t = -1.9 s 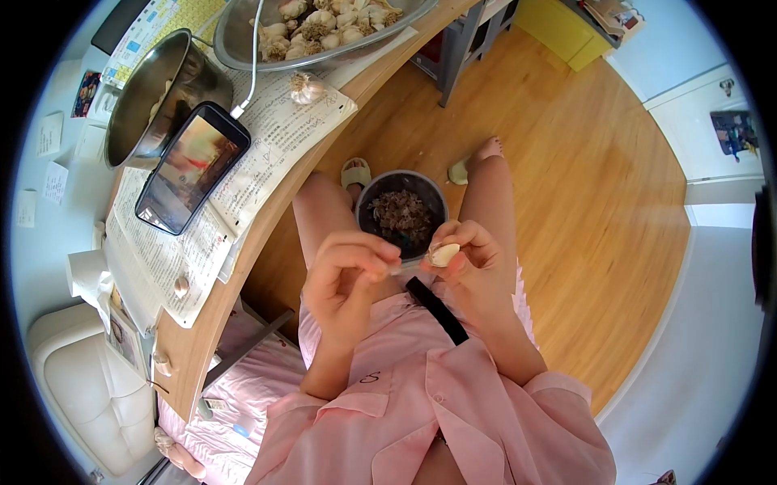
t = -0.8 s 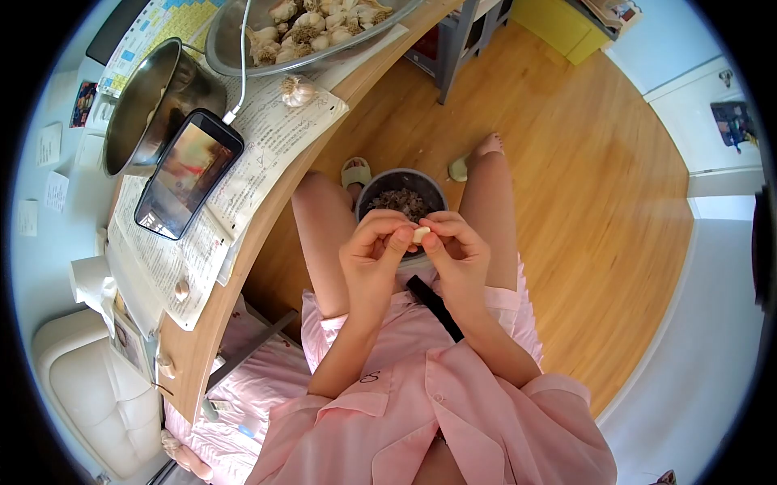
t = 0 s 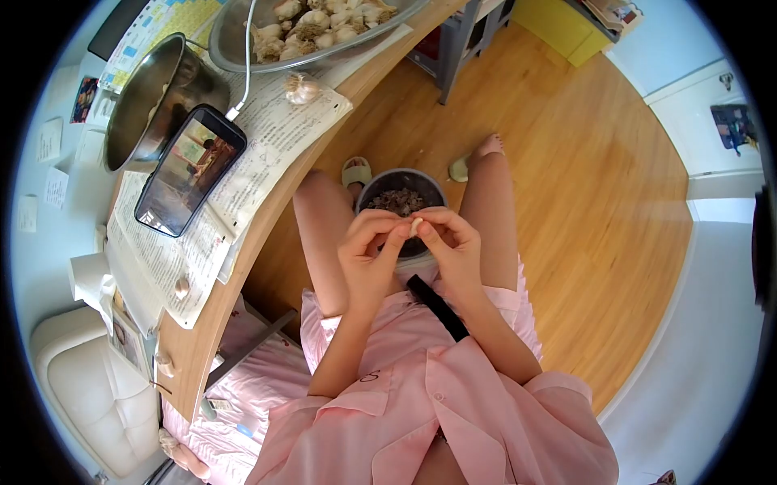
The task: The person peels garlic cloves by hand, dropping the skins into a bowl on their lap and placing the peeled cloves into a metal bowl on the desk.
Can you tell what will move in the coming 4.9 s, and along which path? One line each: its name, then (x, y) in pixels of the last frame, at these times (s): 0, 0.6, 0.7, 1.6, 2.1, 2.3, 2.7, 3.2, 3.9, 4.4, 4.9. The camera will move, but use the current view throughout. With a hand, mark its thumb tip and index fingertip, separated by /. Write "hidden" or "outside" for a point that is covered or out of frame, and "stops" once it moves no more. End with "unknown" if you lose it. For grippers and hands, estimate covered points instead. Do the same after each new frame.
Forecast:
pale garlic clove: (415, 227) (432, 223) (433, 227) (432, 263) (428, 264) (426, 261) (424, 257) (427, 242) stops
left hand: (406, 228)/(406, 222) (404, 211)/(406, 204) (407, 215)/(408, 208) (425, 276)/(422, 266) (420, 267)/(414, 261) (413, 260)/(408, 256) (412, 257)/(408, 254) (395, 246)/(391, 240) (423, 257)/(418, 240) (420, 255)/(416, 249) (417, 251)/(416, 240)
right hand: (422, 226)/(415, 215) (445, 218)/(429, 210) (448, 224)/(433, 215) (439, 262)/(434, 249) (438, 262)/(429, 252) (439, 259)/(426, 249) (421, 268)/(421, 239) (444, 242)/(426, 228) (435, 246)/(428, 236) (429, 256)/(428, 244) (424, 253)/(429, 237)

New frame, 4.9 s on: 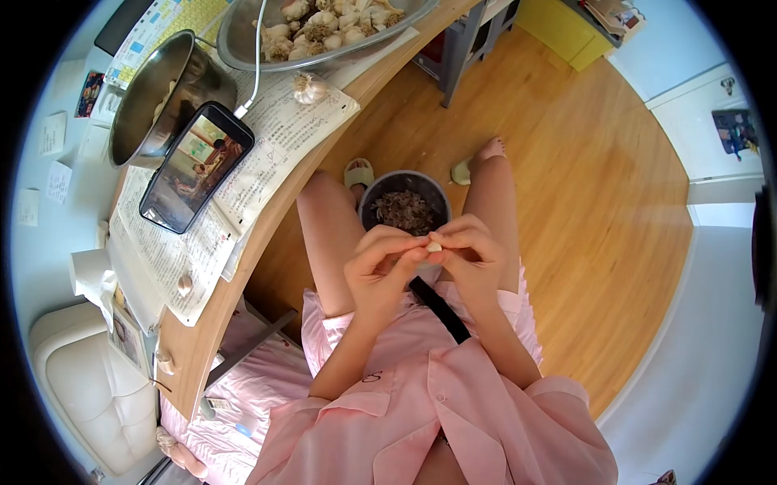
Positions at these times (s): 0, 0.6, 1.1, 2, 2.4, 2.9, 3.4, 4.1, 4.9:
pale garlic clove: (433, 246) (432, 259) (432, 254) (432, 230) (437, 223) (428, 226) (429, 240) (428, 250) (429, 243)
left hand: (422, 250)/(421, 240) (417, 268)/(422, 255) (419, 260)/(421, 250) (406, 233)/(413, 228) (407, 203)/(402, 202) (401, 206)/(408, 200) (431, 259)/(420, 233) (418, 256)/(418, 245) (421, 258)/(421, 241)
right hand: (429, 253)/(434, 237) (433, 263)/(430, 247) (436, 256)/(433, 240) (437, 240)/(441, 221) (443, 227)/(444, 215) (437, 226)/(433, 215) (438, 243)/(429, 229) (433, 257)/(431, 237) (435, 247)/(435, 232)

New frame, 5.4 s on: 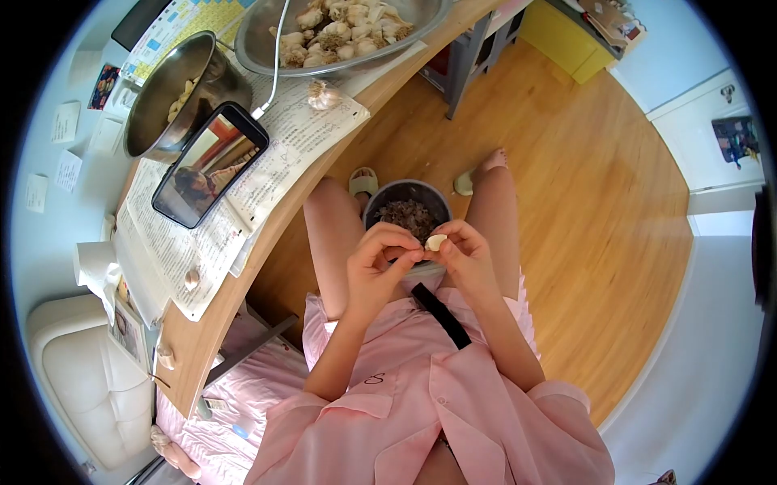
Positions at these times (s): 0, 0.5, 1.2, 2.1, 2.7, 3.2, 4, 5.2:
pale garlic clove: (435, 242) (432, 247) (428, 245) (444, 230) (458, 242) (198, 151) hidden hidden
left hand: (416, 253)/(414, 247) (422, 256)/(424, 247) (412, 253)/(418, 249) (406, 222)/(405, 216) (415, 221)/(413, 217) (415, 218)/(412, 216) (421, 222)/(414, 222) (427, 237)/(420, 242)
right hand: (441, 243)/(437, 235) (446, 240)/(438, 250) (443, 239)/(427, 245) (460, 228)/(443, 232) (471, 238)/(457, 241) (201, 158)/(224, 133) (204, 294)/(203, 291) (433, 243)/(427, 243)

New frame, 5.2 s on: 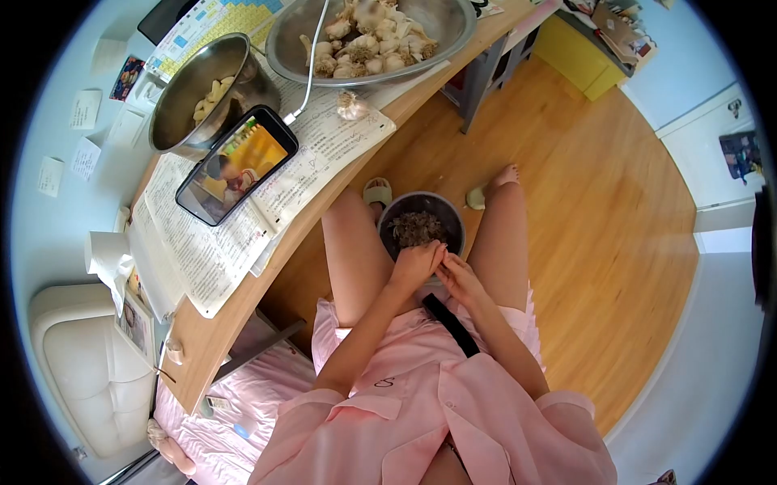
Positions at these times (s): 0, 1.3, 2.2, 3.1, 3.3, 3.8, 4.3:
small brownish garlic clove: hidden (196, 275) (205, 253) stops
left hand: (442, 248)/(435, 252) (199, 270)/(197, 267) (444, 241)/(442, 237) stops
right hand: (447, 254)/(441, 254) (471, 240)/(462, 232) (521, 433)/(509, 434) (519, 473)/(544, 462) (515, 475)/(535, 459) (516, 467)/(537, 455) (515, 471)/(530, 458)

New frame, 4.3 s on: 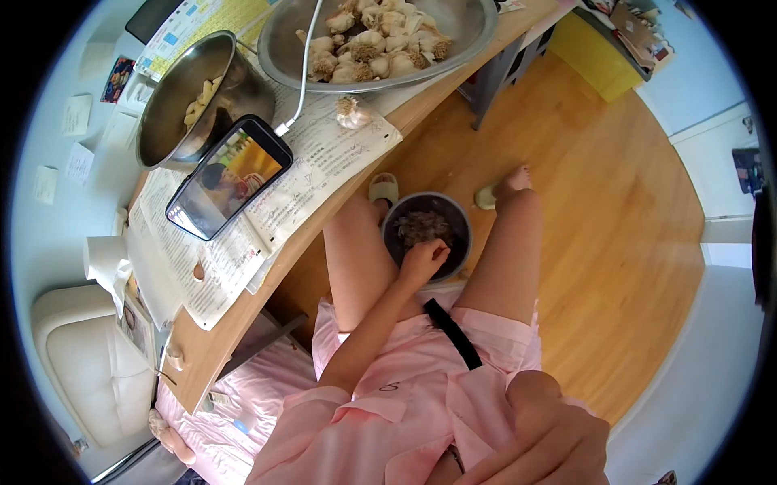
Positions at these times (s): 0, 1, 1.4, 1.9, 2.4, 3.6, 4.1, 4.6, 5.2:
papery garlic clove: hidden hidden hidden hidden (440, 261) (503, 217) (520, 218) (517, 216) (513, 213)
left hand: (447, 251)/(444, 250) (445, 249)/(441, 249) (444, 250)/(440, 250) (443, 250)/(442, 249) (429, 260)/(434, 239) (430, 242)/(428, 239) (421, 235)/(418, 232) (424, 224)/(419, 223) (414, 217)/(413, 218)
right hand: outside outside outside outside (443, 272)/(443, 255) (507, 225)/(503, 222) (524, 223)/(519, 222) (521, 221)/(517, 218) (518, 219)/(515, 215)

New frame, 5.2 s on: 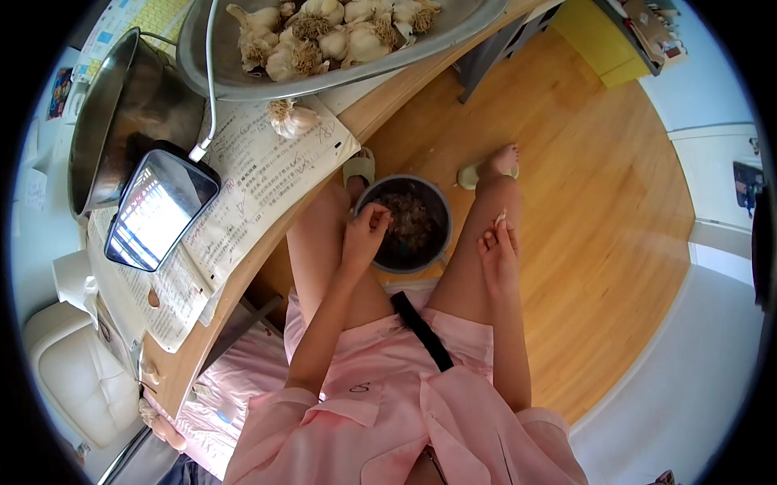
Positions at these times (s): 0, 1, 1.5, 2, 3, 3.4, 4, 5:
papery garlic clove: (500, 218) (407, 272) (413, 281) (416, 279) (418, 280) (426, 269) (431, 266) (420, 299)
left hand: (386, 213)/(385, 214) (399, 267)/(401, 265) (407, 275)/(407, 272) (411, 274)/(411, 271) (414, 277)/(413, 277) (405, 265)/(407, 264) (404, 234)/(402, 230) (411, 298)/(412, 296)
right hand: (505, 225)/(501, 220) (417, 273)/(409, 266) (422, 285)/(419, 279) (423, 282)/(420, 276) (422, 287)/(421, 274) (427, 275)/(424, 262) (438, 272)/(426, 257) (428, 303)/(428, 296)

